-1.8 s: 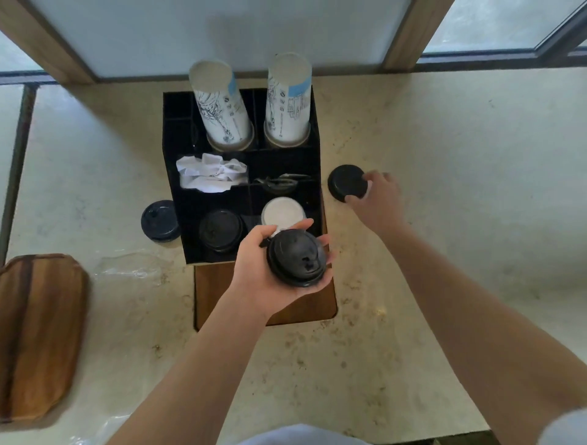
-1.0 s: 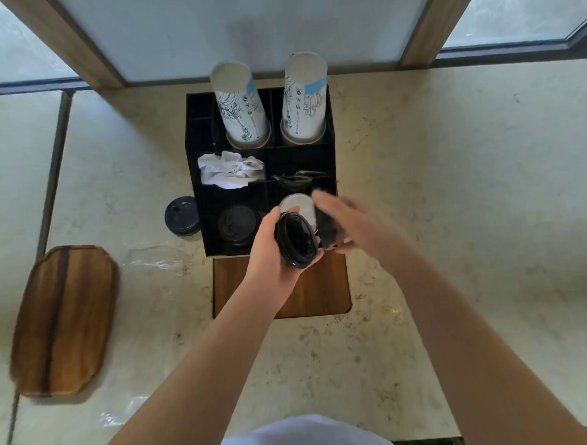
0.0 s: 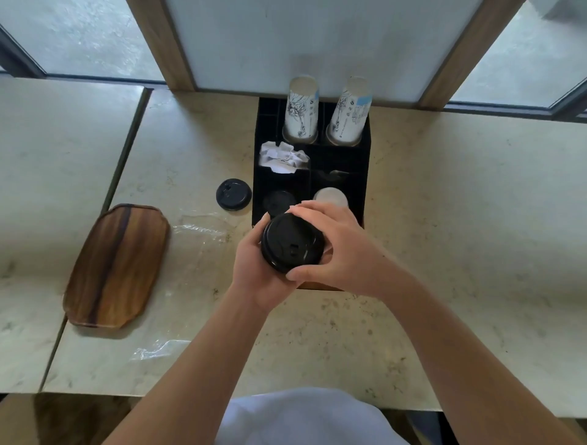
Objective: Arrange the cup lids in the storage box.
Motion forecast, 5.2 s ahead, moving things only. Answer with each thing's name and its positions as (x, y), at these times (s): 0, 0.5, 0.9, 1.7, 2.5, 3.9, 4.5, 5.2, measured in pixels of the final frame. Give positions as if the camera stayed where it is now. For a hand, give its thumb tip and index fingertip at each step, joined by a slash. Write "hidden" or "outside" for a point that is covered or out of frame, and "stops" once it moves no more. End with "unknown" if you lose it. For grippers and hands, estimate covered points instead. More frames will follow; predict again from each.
stack of black cup lids: (290, 246) (244, 254) (200, 246) (186, 229) (239, 262) (292, 251) (277, 194) (272, 199)
black cup lid: (293, 240) (247, 249) (204, 241) hidden hidden hidden hidden hidden
black cup lid: (234, 195) (234, 195) (234, 195) (203, 184) (239, 256) hidden hidden hidden
left hand: (275, 216)/(308, 216) (226, 215)/(268, 225) (194, 222)/(216, 215) (174, 210)/(196, 207) (222, 221)/(263, 233) (300, 235)/(313, 232) (246, 193)/(269, 205) (249, 191)/(263, 200)
right hand: (288, 274)/(292, 209) (249, 284)/(232, 224) (206, 261)/(208, 214) (190, 201)/(209, 165) (228, 266)/(243, 210) (287, 282)/(280, 213) (268, 209)/(290, 183) (265, 212)/(285, 190)

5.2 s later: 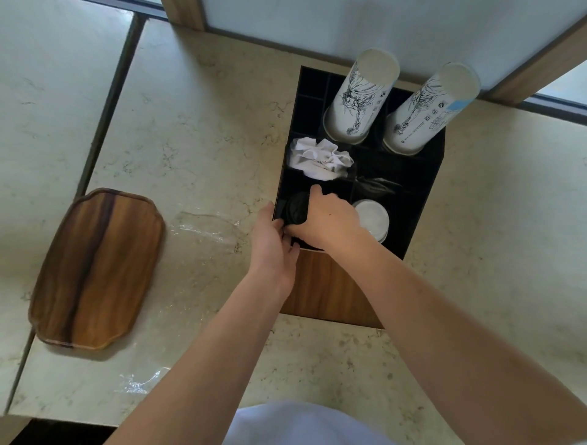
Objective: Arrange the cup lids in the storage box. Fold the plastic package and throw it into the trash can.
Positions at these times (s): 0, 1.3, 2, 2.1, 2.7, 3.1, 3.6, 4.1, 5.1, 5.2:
stack of black cup lids: (298, 209) (298, 216) (308, 217) stops
clear plastic package: (183, 298) (183, 298) (186, 309) (186, 304) (180, 295) (173, 329) (321, 360) (323, 366) (310, 348) (312, 354)
left hand: (273, 205)/(287, 211) (290, 200)/(296, 210) (118, 400)/(110, 400) (121, 403)/(113, 408) (158, 373)/(151, 382) (128, 425)/(132, 417) outside/(295, 442) (313, 306)/(321, 318) (310, 345)/(306, 321) (310, 324)/(306, 307)
right hand: (287, 226)/(315, 198) (309, 234)/(310, 191) (231, 337)/(243, 313) (208, 358)/(227, 352) (198, 372)/(202, 376) (179, 397)/(174, 304) (363, 375)/(357, 360) (385, 320)/(373, 336) (329, 352)/(332, 325) (340, 327)/(343, 308)

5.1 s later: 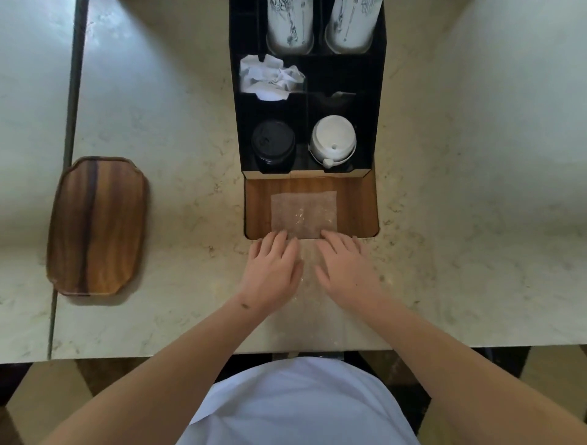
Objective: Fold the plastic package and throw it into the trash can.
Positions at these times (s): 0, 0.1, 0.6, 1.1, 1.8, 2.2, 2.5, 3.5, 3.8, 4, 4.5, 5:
clear plastic package: (305, 271) (307, 274) (305, 277) (301, 281) (301, 280) (302, 280) (295, 280) (297, 281) (297, 283) (297, 281) (296, 280) (301, 282)
left hand: (298, 259)/(293, 242) (293, 239)/(289, 228) (288, 201)/(288, 193) (277, 208)/(279, 210) (278, 222)/(276, 216) (283, 210)/(282, 211) (285, 215)/(276, 218) (274, 211)/(272, 217) (269, 217)/(269, 219) (255, 222)/(269, 211) (272, 219)/(269, 221) (273, 224)/(275, 228)
right hand: (318, 263)/(318, 241) (324, 238)/(325, 223) (319, 204)/(319, 195) (330, 210)/(324, 211) (330, 223)/(324, 220) (324, 216)/(324, 218) (317, 215)/(322, 218) (325, 213)/(330, 219) (330, 220)/(327, 221) (340, 224)/(321, 212) (320, 223)/(323, 225) (327, 223)/(328, 224)

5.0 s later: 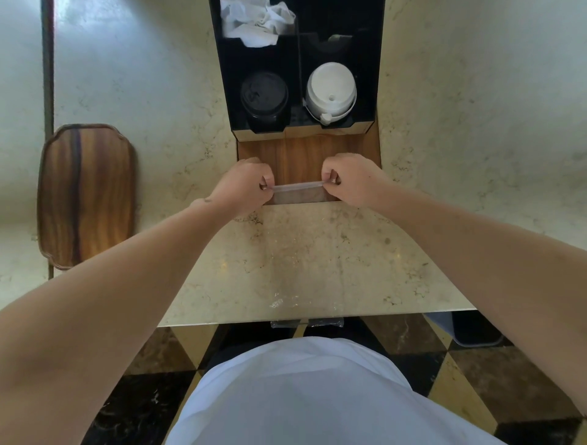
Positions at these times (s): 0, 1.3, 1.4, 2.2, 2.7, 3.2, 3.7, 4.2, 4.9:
clear plastic package: (303, 250) (297, 253) (297, 253) (299, 257) (299, 258) (301, 259) (297, 260) (294, 265) (296, 267)
left hand: (269, 188)/(271, 192) (271, 194)/(270, 188) (269, 195)/(269, 193) (277, 200)/(269, 202) (275, 200)/(275, 201) (272, 219)/(273, 217) (268, 215)/(267, 202) (260, 216)/(258, 225) (269, 222)/(269, 221)
right hand: (327, 184)/(328, 185) (323, 197)/(327, 192) (323, 197)/(328, 192) (318, 204)/(323, 202) (327, 206)/(327, 207) (332, 217)/(326, 214) (323, 216)/(326, 211) (333, 222)/(335, 228) (323, 230)/(326, 226)

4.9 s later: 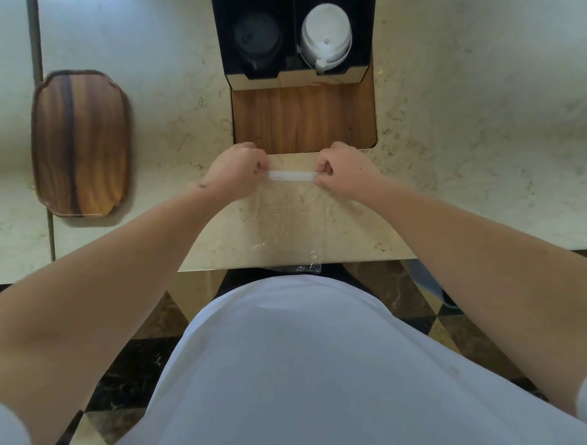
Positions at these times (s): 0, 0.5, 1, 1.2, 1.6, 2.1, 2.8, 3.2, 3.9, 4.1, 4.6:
clear plastic package: (291, 216) (295, 218) (297, 219) (297, 221) (296, 224) (296, 223) (298, 226) (299, 230) (298, 233) stops
left hand: (263, 170)/(264, 170) (264, 189)/(257, 189) (268, 187)/(267, 180) (264, 189)/(264, 190) (268, 201)/(263, 205) (271, 192)/(272, 191) (270, 207)/(267, 207) (269, 211)/(269, 210) (271, 215)/(268, 208) (271, 220)/(271, 217) (274, 226)/(269, 230)
right hand: (317, 179)/(320, 175) (331, 187)/(325, 186) (319, 179)/(316, 173) (322, 185)/(322, 188) (323, 201)/(321, 201) (319, 194)/(321, 195) (320, 205)/(325, 210) (330, 207)/(331, 209) (322, 213)/(323, 212) (325, 215)/(324, 216) (333, 231)/(331, 227)

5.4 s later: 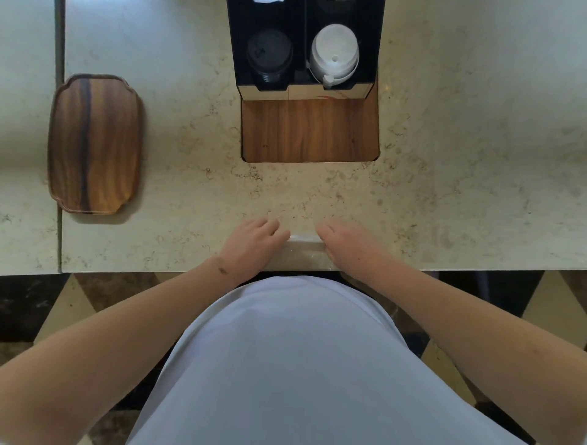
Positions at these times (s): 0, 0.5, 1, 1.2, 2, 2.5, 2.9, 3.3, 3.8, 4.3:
clear plastic package: (303, 246) (302, 244) (303, 236) (304, 237) (303, 243) (299, 245) (307, 240) (354, 216) (428, 247) (501, 290)
left hand: (258, 251)/(272, 244) (279, 234)/(278, 236) (272, 229)/(270, 230) (269, 238)/(270, 239) (269, 239)/(275, 241) (278, 241)/(276, 237) (285, 230)/(283, 234) (323, 210)/(321, 217) (402, 228)/(401, 232) (499, 277)/(495, 284)
right hand: (341, 244)/(331, 244) (323, 242)/(324, 237) (332, 226)/(334, 231) (331, 243)/(330, 239) (334, 242)/(333, 245) (320, 248)/(328, 252) (330, 244)/(335, 247) (384, 215)/(385, 227) (455, 267)/(445, 269) (505, 291)/(485, 298)

